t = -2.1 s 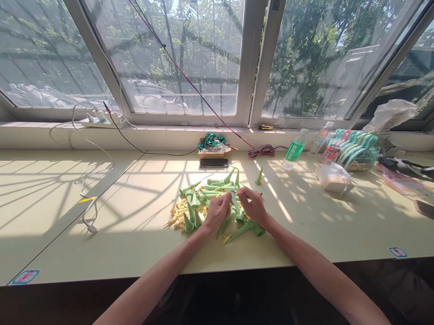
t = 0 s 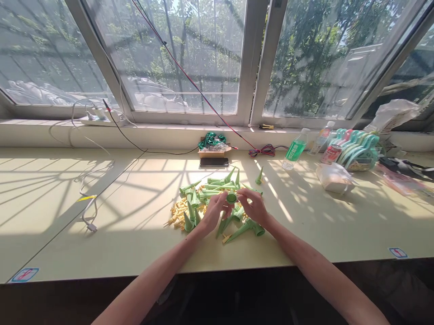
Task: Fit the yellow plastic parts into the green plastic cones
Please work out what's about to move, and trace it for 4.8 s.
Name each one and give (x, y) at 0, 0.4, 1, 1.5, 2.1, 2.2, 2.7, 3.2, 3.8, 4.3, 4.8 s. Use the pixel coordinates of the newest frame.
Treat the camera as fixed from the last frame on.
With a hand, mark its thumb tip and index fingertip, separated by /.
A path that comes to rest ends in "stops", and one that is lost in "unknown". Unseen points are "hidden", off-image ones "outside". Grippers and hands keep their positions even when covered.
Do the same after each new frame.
green plastic cone: (231, 198) (234, 193) (235, 191) (235, 195) (235, 201) (235, 201) (237, 200) (236, 196) (238, 191) (233, 199) (236, 197)
left hand: (228, 192)/(233, 207) (236, 198)/(241, 195) (240, 204)/(240, 188) (235, 201)/(239, 189) (233, 193)/(235, 207) (233, 194)/(235, 207) (238, 200)/(240, 197) (238, 201)/(241, 191) (231, 193)/(235, 209) (228, 191)/(236, 210) (234, 196)/(237, 199)
right hand: (239, 194)/(236, 200) (241, 192)/(244, 202) (240, 190)/(241, 199) (240, 190)/(245, 201) (240, 193)/(243, 203) (240, 193)/(244, 203) (242, 191)/(246, 202) (243, 191)/(246, 203) (245, 190)/(248, 201) (239, 195)/(242, 205) (241, 192)/(248, 203)

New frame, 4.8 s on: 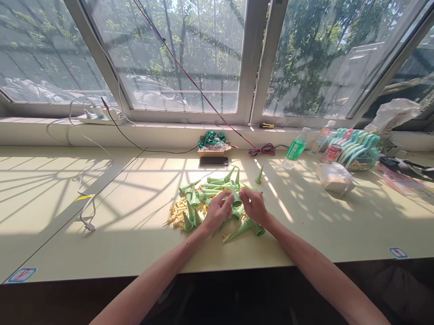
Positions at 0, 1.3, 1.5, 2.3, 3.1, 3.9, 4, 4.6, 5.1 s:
left hand: (234, 195)/(237, 199) (230, 190)/(235, 209) (231, 190)/(236, 208) (242, 201)/(238, 201) (240, 202)/(241, 192) (231, 191)/(238, 206) (231, 192)/(236, 206) (237, 197)/(239, 189) (237, 200)/(238, 185)

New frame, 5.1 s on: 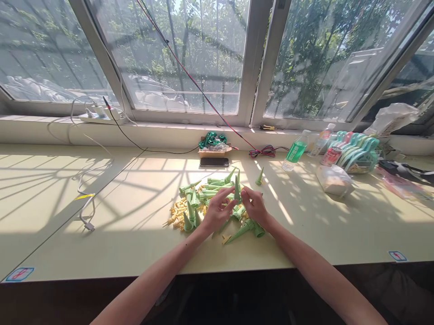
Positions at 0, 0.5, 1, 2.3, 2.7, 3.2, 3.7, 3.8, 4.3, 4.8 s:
green plastic cone: (237, 190) (238, 195) (237, 193) (237, 201) (236, 197) (236, 196) (238, 191) (239, 190) (232, 196) (235, 198)
left hand: (238, 201)/(238, 186) (236, 201)/(241, 189) (233, 194)/(233, 198) (239, 199)/(235, 203) (240, 202)/(239, 199) (239, 202)/(241, 195) (238, 198)/(234, 203) (238, 197)/(234, 206) (228, 190)/(236, 212) (232, 193)/(238, 209)

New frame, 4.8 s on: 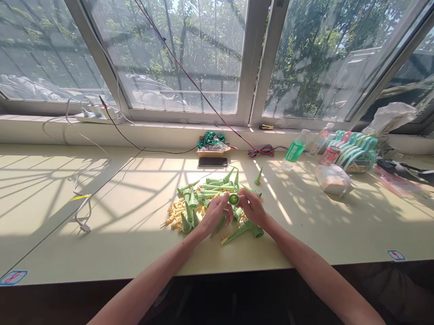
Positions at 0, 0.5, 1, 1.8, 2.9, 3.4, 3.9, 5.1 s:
left hand: (230, 193)/(237, 210) (235, 199)/(239, 202) (239, 204)/(240, 192) (237, 202)/(241, 193) (232, 194)/(232, 209) (239, 202)/(234, 204) (238, 202)/(241, 192) (233, 194)/(242, 207)

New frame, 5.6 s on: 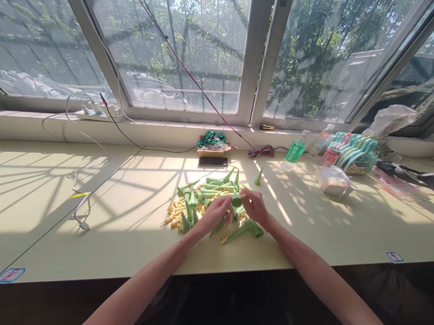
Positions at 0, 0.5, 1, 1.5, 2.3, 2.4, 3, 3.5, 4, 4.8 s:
green plastic cone: (236, 199) (234, 193) (233, 193) (234, 193) (230, 188) (230, 187) (229, 188) stops
small yellow plastic part: (241, 197) (240, 198) hidden hidden hidden hidden (233, 195) stops
left hand: (234, 197)/(236, 210) (238, 203)/(238, 197) (238, 204)/(240, 196) (237, 202)/(240, 193) (234, 198)/(236, 186) (234, 197)/(237, 187) (235, 196)/(238, 194) (235, 196)/(238, 195) (234, 194)/(238, 196) (233, 193)/(236, 190)
right hand: (242, 194)/(244, 205) (239, 193)/(249, 204) (237, 194)/(247, 205) (238, 193)/(245, 204) (232, 200)/(241, 205) stops

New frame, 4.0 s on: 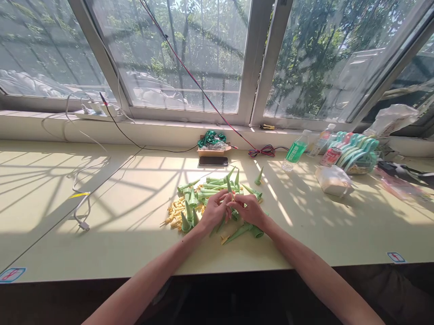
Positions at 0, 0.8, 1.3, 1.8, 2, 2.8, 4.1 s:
green plastic cone: (229, 187) (228, 185) (226, 185) (227, 189) (227, 189) (226, 204) (227, 204)
left hand: (234, 194)/(238, 195) (233, 193)/(236, 189) (233, 194)/(232, 192) (233, 196)/(228, 187) (232, 195)/(232, 187) (236, 201)/(240, 198) (235, 200)/(239, 199)
right hand: (229, 203)/(241, 210) (230, 200)/(241, 208) (241, 189)/(245, 200) (243, 186)/(242, 187) (245, 187)/(242, 184) (246, 194)/(238, 191) (247, 194)/(239, 190)

